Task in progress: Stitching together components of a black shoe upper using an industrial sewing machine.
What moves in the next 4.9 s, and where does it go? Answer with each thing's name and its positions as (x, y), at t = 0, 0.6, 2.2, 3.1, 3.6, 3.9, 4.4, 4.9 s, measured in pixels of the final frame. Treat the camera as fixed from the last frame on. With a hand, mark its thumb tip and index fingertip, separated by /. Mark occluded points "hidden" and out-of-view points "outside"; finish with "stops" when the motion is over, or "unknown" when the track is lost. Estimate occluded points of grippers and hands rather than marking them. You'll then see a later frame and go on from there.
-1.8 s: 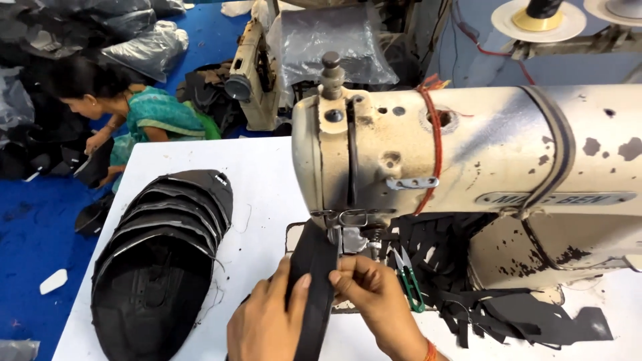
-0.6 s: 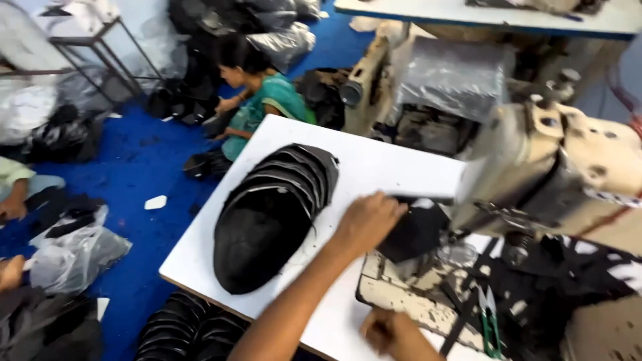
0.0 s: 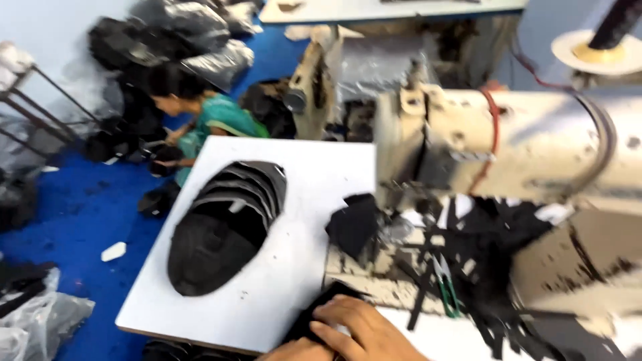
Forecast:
black shoe upper: (321, 313) (375, 309) (324, 317) (330, 357) (313, 300) (303, 309) (312, 305) (243, 219)
right hand: (345, 345)/(326, 323) (388, 278)/(396, 295) (378, 354)/(388, 353) outside (386, 317)/(369, 290) (374, 322)/(359, 295) (433, 267)/(397, 266) (383, 318)/(367, 314)

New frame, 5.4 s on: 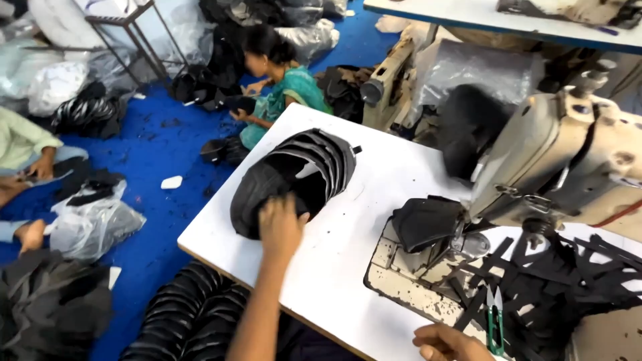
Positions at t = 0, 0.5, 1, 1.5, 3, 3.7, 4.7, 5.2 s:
black shoe upper: (427, 223) (427, 223) hidden hidden (619, 301) (565, 345) outside outside
black shoe upper: (271, 196) (332, 238) (429, 305) (419, 280) (419, 267) (433, 266) (390, 256) (385, 256)
left hand: (308, 215)/(290, 194) (367, 360)/(365, 347) (434, 242)/(436, 239) (453, 206)/(451, 197) (408, 312)/(402, 286) (466, 352)/(455, 296) (377, 284)/(366, 258) (378, 292)/(359, 252)
right hand: (421, 343)/(421, 340) outside/(386, 324) (459, 289)/(465, 307) (453, 266)/(453, 282) (581, 321)/(592, 311) outside outside outside

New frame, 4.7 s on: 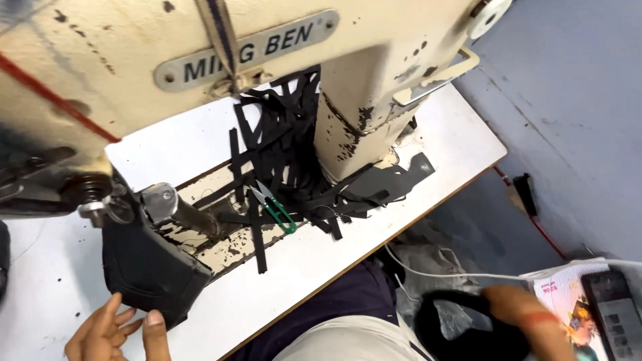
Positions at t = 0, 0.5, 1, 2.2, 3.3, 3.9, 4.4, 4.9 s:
black shoe upper: (461, 326) (408, 268) hidden hidden hidden hidden hidden hidden
black shoe upper: (148, 266) (142, 272) (141, 269) (114, 263) (118, 256) (115, 241) (130, 260) (144, 274)
left hand: (152, 309)/(121, 299) (158, 316)/(104, 305) (181, 301)/(144, 271) (140, 303)/(112, 261) (105, 274)/(62, 232) (73, 219)/(32, 208) (133, 277)/(98, 242) (116, 267)/(81, 226)
right hand: (490, 303)/(487, 304) (431, 278)/(436, 265) (318, 325)/(314, 323) (174, 271)/(171, 266) (177, 258)/(170, 264) (174, 260)/(172, 266) (230, 153)/(226, 170) (200, 245)/(192, 258)

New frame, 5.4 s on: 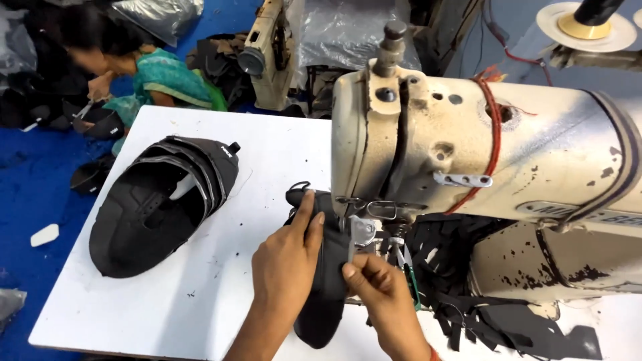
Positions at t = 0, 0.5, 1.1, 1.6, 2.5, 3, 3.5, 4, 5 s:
black shoe upper: (323, 266) (322, 268) (306, 224) (316, 217) (302, 234) (294, 226) (289, 281) (314, 273) (301, 232)
left hand: (321, 221)/(311, 191) (327, 274)/(310, 228) (334, 250)/(331, 223) (331, 267)/(332, 225) (327, 256)/(331, 218) (327, 249)/(331, 210) (323, 236)/(308, 235) (309, 251)/(292, 233) (225, 197)/(224, 196)
right hand: (350, 266)/(339, 264) (348, 291)/(339, 292) (349, 256)/(340, 260) (350, 258)/(339, 260) (336, 265)/(323, 256) (339, 263)/(335, 257) (343, 266)/(336, 265) (341, 270)/(337, 273) unknown

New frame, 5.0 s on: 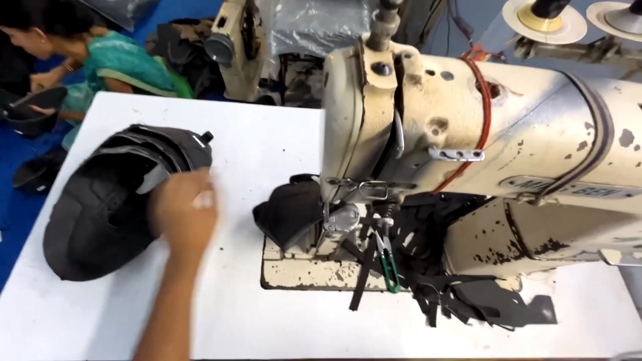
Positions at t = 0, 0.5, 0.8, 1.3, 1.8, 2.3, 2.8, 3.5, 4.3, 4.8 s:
black shoe upper: (105, 216) (125, 233) (110, 290) (341, 342) (308, 254) (309, 244) (304, 231) (316, 263) (312, 249) (305, 248)
left hand: (211, 185)/(210, 184) (181, 257)/(165, 224) (188, 307)/(166, 288) (317, 305)/(311, 292) (327, 187)/(332, 165) (317, 314)/(302, 272) (310, 279)/(307, 251) (323, 294)/(314, 255) (317, 254)/(315, 221) (306, 288)/(285, 227)

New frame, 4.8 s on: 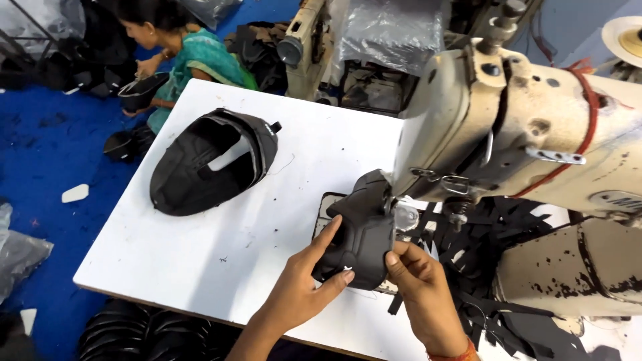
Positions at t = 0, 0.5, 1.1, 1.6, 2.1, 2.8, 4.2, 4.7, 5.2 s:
black shoe upper: (359, 236) (362, 235) (362, 235) (362, 234) (368, 235) (366, 206) (365, 212) (371, 248) (367, 245)
left hand: (352, 276)/(338, 214) (341, 276)/(327, 228) (331, 272)/(327, 250) (355, 274)/(343, 243) (368, 246)/(369, 216) (374, 186)/(368, 168) (366, 224)/(366, 180) (380, 187)/(368, 168) (374, 238)/(363, 198)
right hand: (389, 255)/(378, 249) (395, 257)/(379, 256) (396, 256)/(379, 256) (396, 257)/(381, 255) (389, 261)/(379, 259) (377, 253)/(363, 254) (387, 248)/(388, 262) (387, 268)/(377, 267) (381, 255)/(381, 273)

